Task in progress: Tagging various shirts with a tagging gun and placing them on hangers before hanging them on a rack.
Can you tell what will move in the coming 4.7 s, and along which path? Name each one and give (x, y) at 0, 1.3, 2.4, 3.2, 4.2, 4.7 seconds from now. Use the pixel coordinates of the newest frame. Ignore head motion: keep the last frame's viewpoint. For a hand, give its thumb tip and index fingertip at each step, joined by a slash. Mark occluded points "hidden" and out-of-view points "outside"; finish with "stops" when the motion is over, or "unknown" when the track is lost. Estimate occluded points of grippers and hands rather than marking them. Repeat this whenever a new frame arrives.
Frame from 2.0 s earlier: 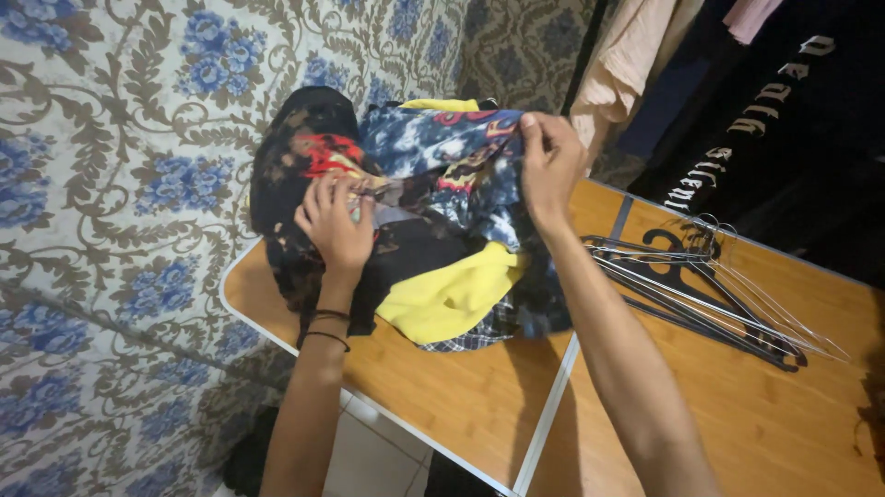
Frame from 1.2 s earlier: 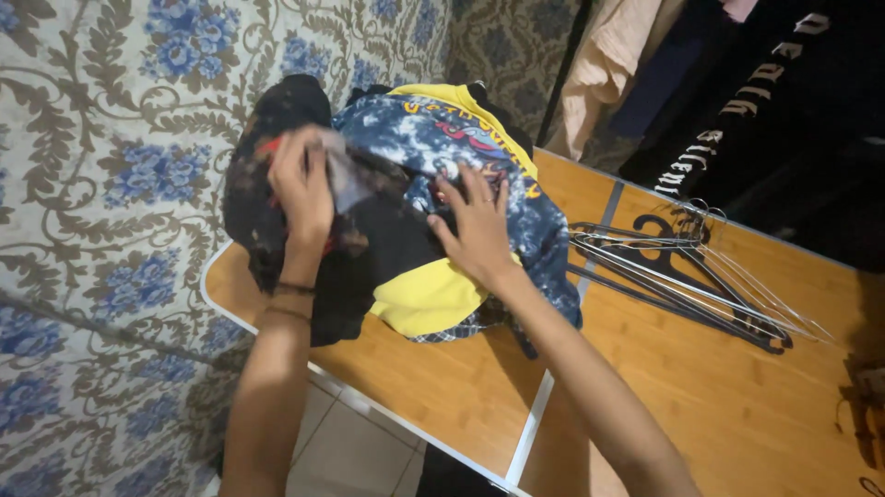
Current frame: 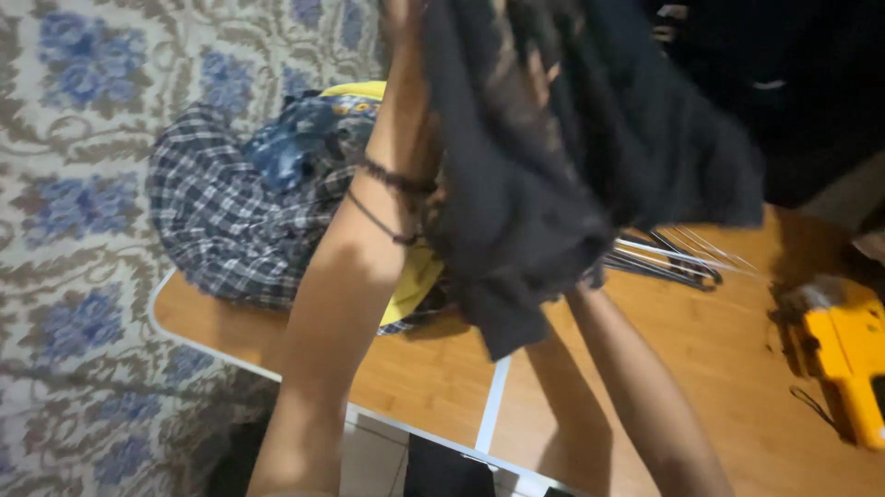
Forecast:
black bleached graphic T-shirt: (553, 152) (681, 355) (553, 382) (582, 372) (582, 362) (573, 375)
left hand: (403, 14)/(421, 1) (549, 243)/(583, 235) (573, 228)/(577, 205) (543, 263)/(530, 246) (500, 225)/(507, 183) (489, 240)/(501, 221)
right hand: (476, 255)/(473, 235) (876, 306)/(828, 322) (608, 431)/(576, 413) (736, 315)/(734, 317) (761, 300)/(768, 304) (705, 330)/(723, 326)

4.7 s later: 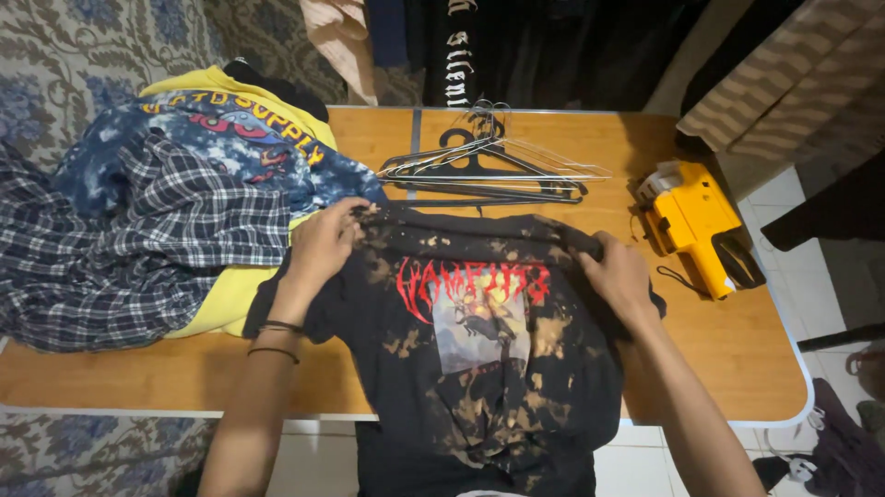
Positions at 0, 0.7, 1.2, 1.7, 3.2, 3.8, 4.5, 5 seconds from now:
black bleached graphic T-shirt: (477, 331) (477, 331) (469, 336) (459, 345) (495, 349) (498, 353) stops
blue tie-dye shirt: (221, 145) (221, 145) (221, 145) (221, 145) (221, 145) (188, 149) (190, 141) (201, 146)
dark plaid shirt: (135, 246) (135, 246) (135, 246) (135, 246) (103, 242) (97, 251) (102, 242) (105, 242)
yellow garment: (232, 297) (232, 297) (232, 297) (232, 297) (243, 274) (210, 289) (200, 288) (215, 286)
left hand: (356, 227)/(362, 204) (431, 264)/(422, 232) (392, 388)/(342, 361) (324, 383)/(315, 365) (253, 236)/(241, 217) (322, 230)/(328, 228) (263, 227)/(254, 210) (464, 228)/(443, 214)
right hand: (577, 253)/(592, 245) (576, 269)/(603, 251) (565, 368)/(606, 367) (607, 388)/(617, 395) (614, 279)/(637, 261) (575, 286)/(597, 254) (576, 283)/(600, 259) (550, 235)/(555, 231)

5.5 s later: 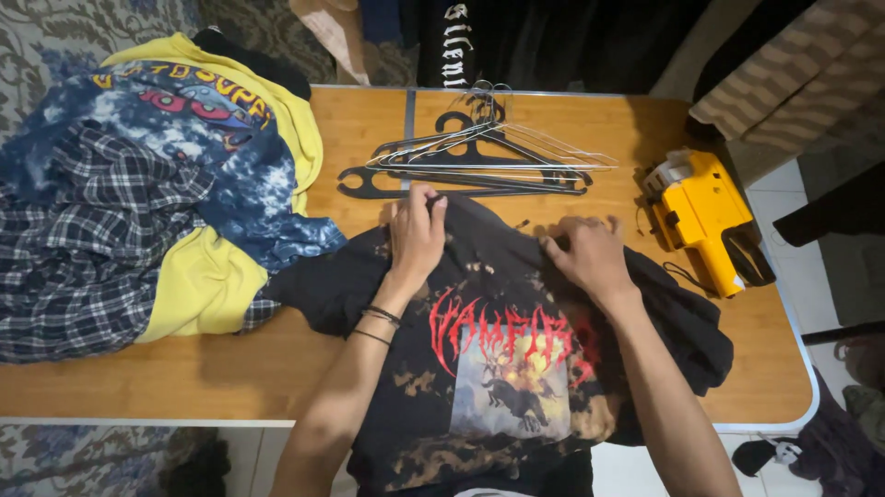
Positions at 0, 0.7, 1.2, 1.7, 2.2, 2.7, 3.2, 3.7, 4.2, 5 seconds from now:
left hand: (445, 200)/(435, 195) (448, 231)/(432, 210) (441, 226)/(445, 217) (444, 229)/(441, 226) (445, 242)/(437, 213) (443, 255)/(445, 212) (444, 260)/(448, 215) (450, 224)/(434, 218) (429, 208)/(415, 209) (457, 232)/(448, 213)
right hand: (545, 239)/(558, 237) (537, 263)/(547, 246) (561, 231)/(567, 229) (550, 229)/(555, 216) (527, 245)/(548, 213) (513, 240)/(556, 226) (509, 242)/(557, 224) (512, 246)/(551, 215) (535, 249)/(544, 230) (539, 243)/(554, 220)

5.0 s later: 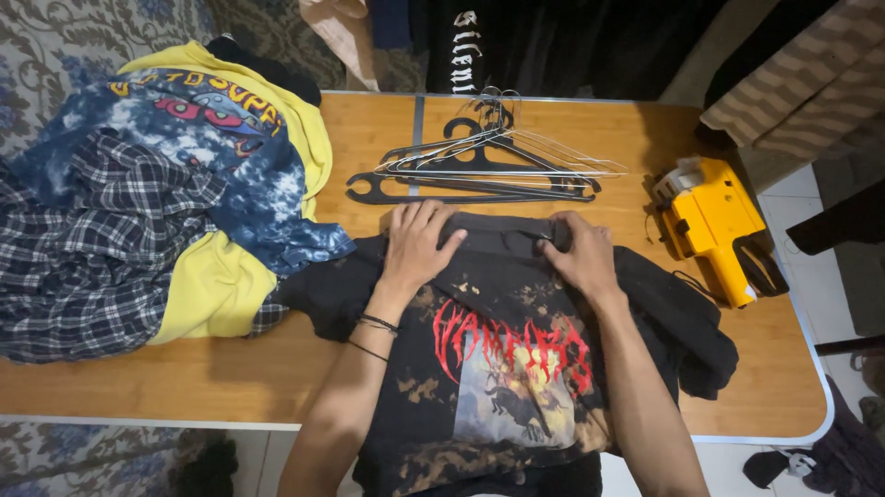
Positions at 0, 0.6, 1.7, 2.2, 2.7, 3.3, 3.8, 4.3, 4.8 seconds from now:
yellow tagging gun: (716, 224) (716, 224) (716, 224) (711, 215) (707, 209) (590, 260) (555, 278) (550, 276) (561, 259)
left hand: (462, 232)/(453, 213) (471, 254)/(463, 246) (465, 244)/(463, 217) (463, 244)/(463, 216) (462, 244)/(462, 216) (482, 258)/(481, 240) (497, 267)/(485, 259) (493, 268)/(480, 264) (472, 233)/(469, 230)
right hand: (543, 244)/(558, 221) (541, 243)/(550, 231) (600, 230)/(607, 213) (690, 269)/(741, 245) (692, 255)/(735, 250) (641, 313)/(625, 279) (603, 323)/(598, 286) (597, 314)/(608, 291) (595, 293)/(618, 273)

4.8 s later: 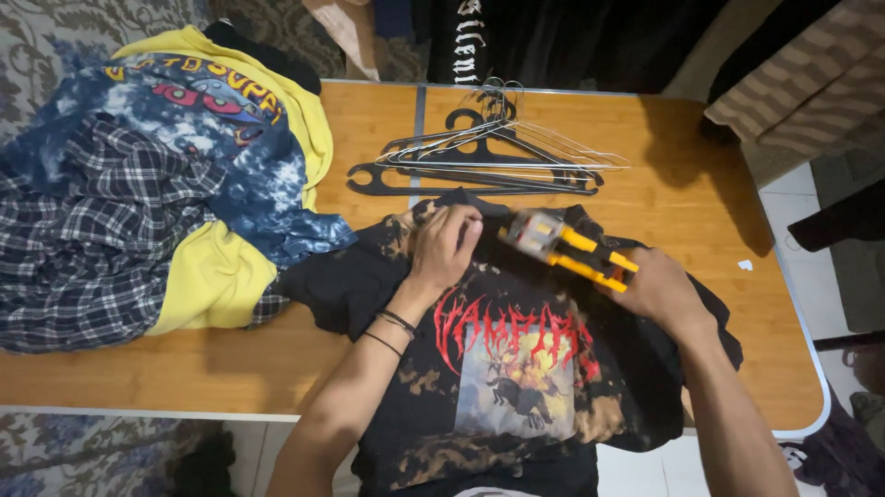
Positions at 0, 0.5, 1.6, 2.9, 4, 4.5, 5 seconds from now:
yellow tagging gun: (570, 251) (556, 219) (666, 205) (709, 214) (718, 223) stops
right hand: (602, 286)/(626, 266) (590, 259)/(601, 231) (683, 256)/(691, 244) (718, 267)/(756, 264) (554, 146)/(557, 144) (555, 143)/(556, 141) (564, 131)/(564, 133)

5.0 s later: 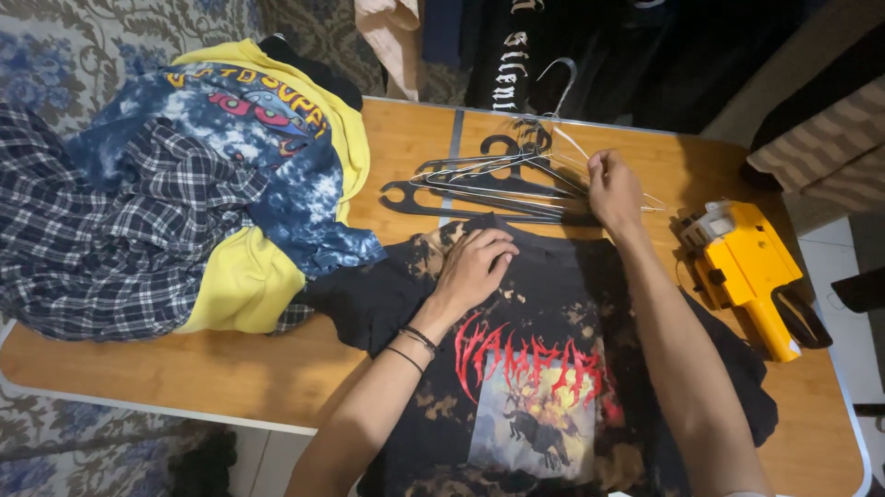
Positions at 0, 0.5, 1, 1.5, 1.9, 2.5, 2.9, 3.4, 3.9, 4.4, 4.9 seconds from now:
silver wire hanger: (532, 163) (536, 199) (474, 267) (488, 289) (488, 303) (564, 180) (554, 191) (542, 207) (537, 208) (560, 230) (588, 258)
left hand: (507, 257)/(511, 253) (499, 266)/(493, 211) (520, 302)/(523, 299) (532, 314)/(527, 311) (542, 320)/(534, 312) (497, 238)/(479, 206) (457, 221)/(413, 195) (417, 215)/(436, 195) (403, 201)/(428, 207) (439, 217)/(460, 227) (482, 223)/(488, 217)
right hand: (597, 161)/(596, 163) (590, 214)/(591, 214) (602, 275)/(528, 218) (570, 346)/(512, 279) (544, 444)/(545, 410) (752, 230)/(699, 255) (672, 223)/(652, 237) (660, 231)/(638, 245) (652, 230)/(630, 228) (611, 231)/(620, 219) (646, 224)/(644, 241)

